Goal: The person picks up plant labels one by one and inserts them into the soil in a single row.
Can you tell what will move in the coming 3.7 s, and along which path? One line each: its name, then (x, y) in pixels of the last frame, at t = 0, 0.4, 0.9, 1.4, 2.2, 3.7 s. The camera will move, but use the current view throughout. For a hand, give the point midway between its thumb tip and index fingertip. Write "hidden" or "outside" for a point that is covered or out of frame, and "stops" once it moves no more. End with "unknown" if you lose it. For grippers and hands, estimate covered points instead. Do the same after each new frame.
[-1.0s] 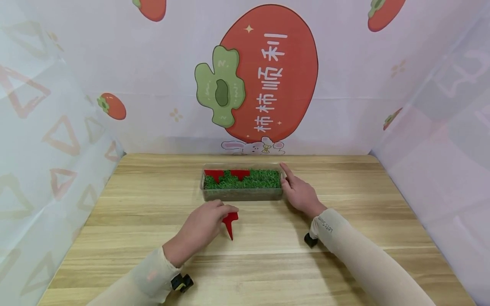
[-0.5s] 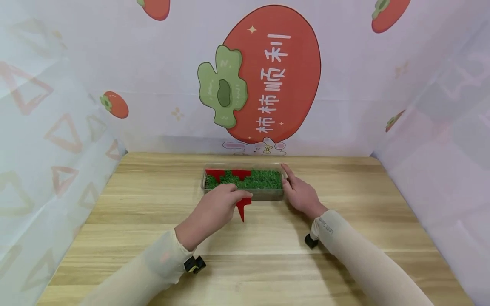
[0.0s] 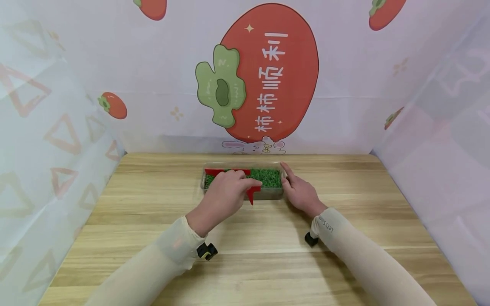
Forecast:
red T-shaped plant label: (252, 192) (264, 177) (268, 171) (269, 169) (270, 172) (266, 174)
left hand: (250, 186) (262, 172) (267, 167) (268, 168) (269, 172) (239, 164)

